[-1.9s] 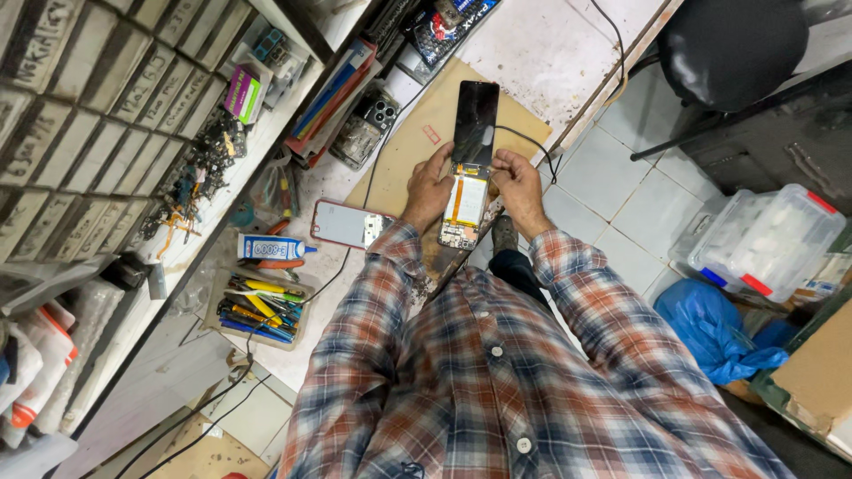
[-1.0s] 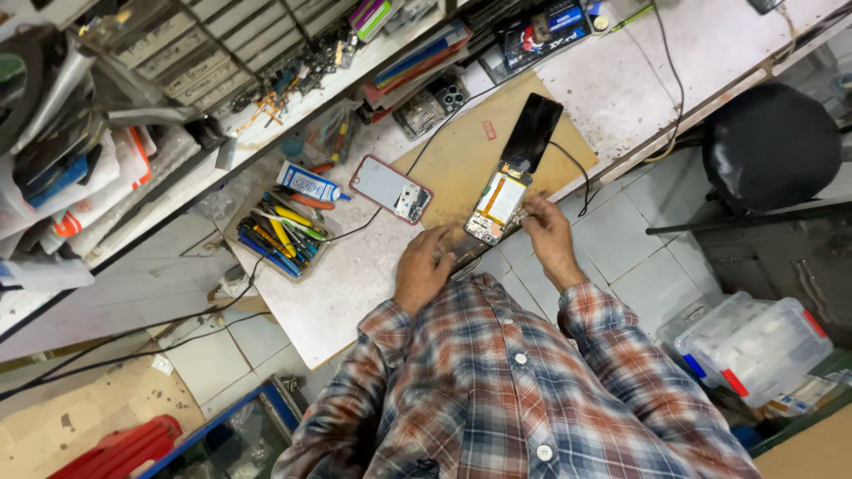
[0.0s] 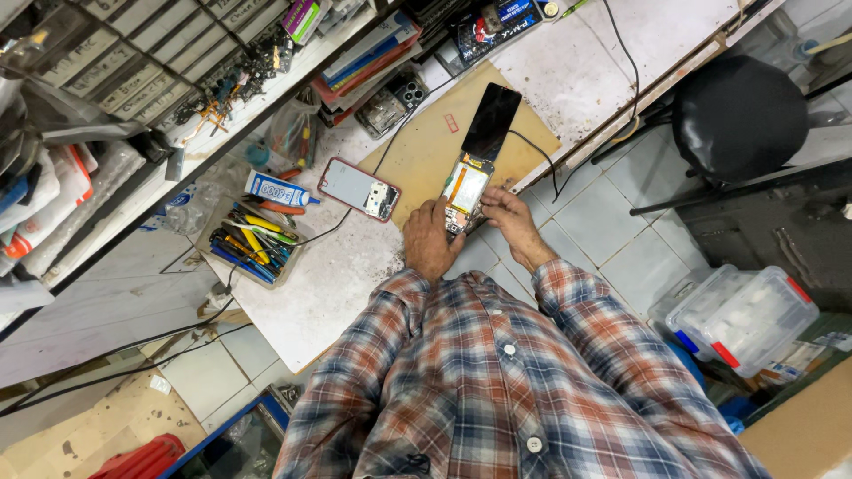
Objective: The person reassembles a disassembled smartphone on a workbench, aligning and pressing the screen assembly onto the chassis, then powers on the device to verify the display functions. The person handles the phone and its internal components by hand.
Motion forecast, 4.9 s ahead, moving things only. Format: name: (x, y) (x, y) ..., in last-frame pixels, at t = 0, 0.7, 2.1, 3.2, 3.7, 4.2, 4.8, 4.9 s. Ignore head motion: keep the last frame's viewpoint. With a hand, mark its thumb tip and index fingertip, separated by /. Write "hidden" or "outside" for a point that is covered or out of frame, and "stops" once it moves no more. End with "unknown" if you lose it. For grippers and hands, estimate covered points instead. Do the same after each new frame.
left hand: (461, 238)/(442, 197) (456, 232)/(439, 197) (424, 249)/(422, 241) (419, 234)/(422, 226) (424, 220)/(426, 212) (407, 198)/(389, 169) (424, 203)/(427, 192) (426, 215)/(428, 207)
right hand: (486, 208)/(482, 192) (482, 263)/(472, 252) (488, 211)/(492, 195) (458, 216)/(458, 194) (467, 227)/(450, 203) (461, 223)/(442, 199) (464, 223)/(447, 196) (471, 225)/(458, 195)

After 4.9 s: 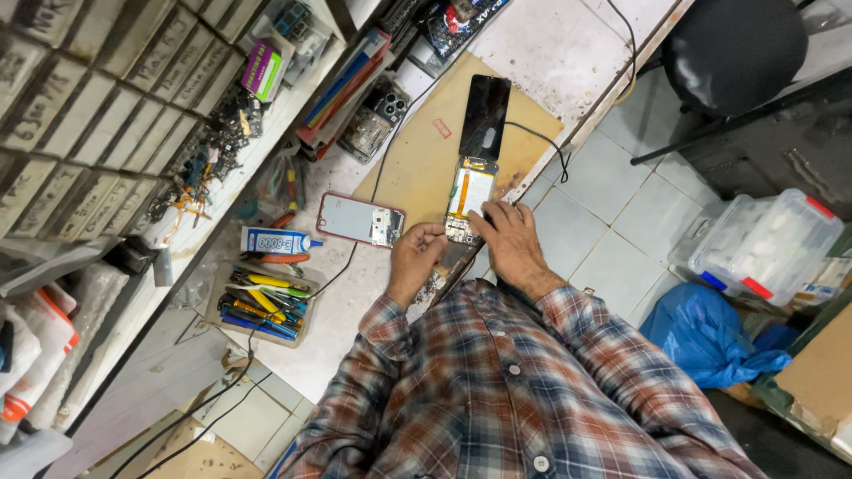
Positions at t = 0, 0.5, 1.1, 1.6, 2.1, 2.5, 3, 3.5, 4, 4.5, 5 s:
open smartphone chassis with battery: (470, 198) (473, 212) (473, 208) (476, 207) (484, 205) stops
left hand: (444, 238)/(444, 228) (440, 243)/(441, 235) (452, 243)/(436, 220) (488, 252)/(465, 202) (491, 249)/(474, 207) (492, 249)/(473, 208) (493, 250)/(473, 207) (488, 252)/(472, 209) (490, 249)/(469, 206) (490, 248)/(475, 206) (486, 254)/(472, 213)
right hand: (495, 239)/(474, 212) (510, 215)/(500, 184) (506, 236)/(500, 229) (497, 235)/(490, 229) (491, 228)/(482, 223) (490, 228)/(482, 224) (489, 230)/(481, 225) (492, 228)/(482, 226) (520, 235)/(510, 230) (524, 236)/(515, 230) (523, 206)/(520, 194)

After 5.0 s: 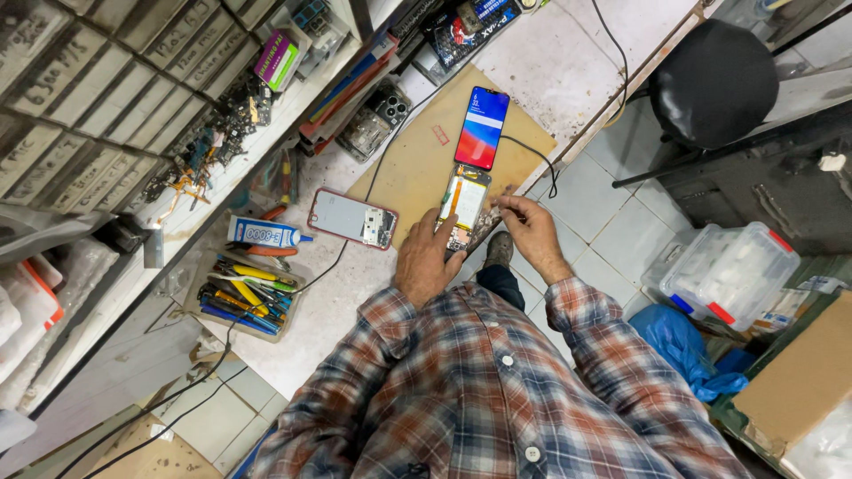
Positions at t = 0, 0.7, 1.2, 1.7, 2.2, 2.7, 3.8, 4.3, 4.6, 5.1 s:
left hand: (462, 257)/(451, 215) (468, 265)/(466, 244) (471, 266)/(469, 245) (494, 276)/(499, 262) (440, 256)/(436, 236) (441, 264)/(443, 243) (449, 254)/(444, 208) (454, 267)/(446, 227) stops
right hand: (502, 213)/(500, 201) (505, 217)/(496, 200) (505, 216)/(497, 204) (489, 222)/(485, 201) outside/(228, 451) (376, 305)/(353, 282) (469, 244)/(474, 212) (458, 258)/(456, 229) stops

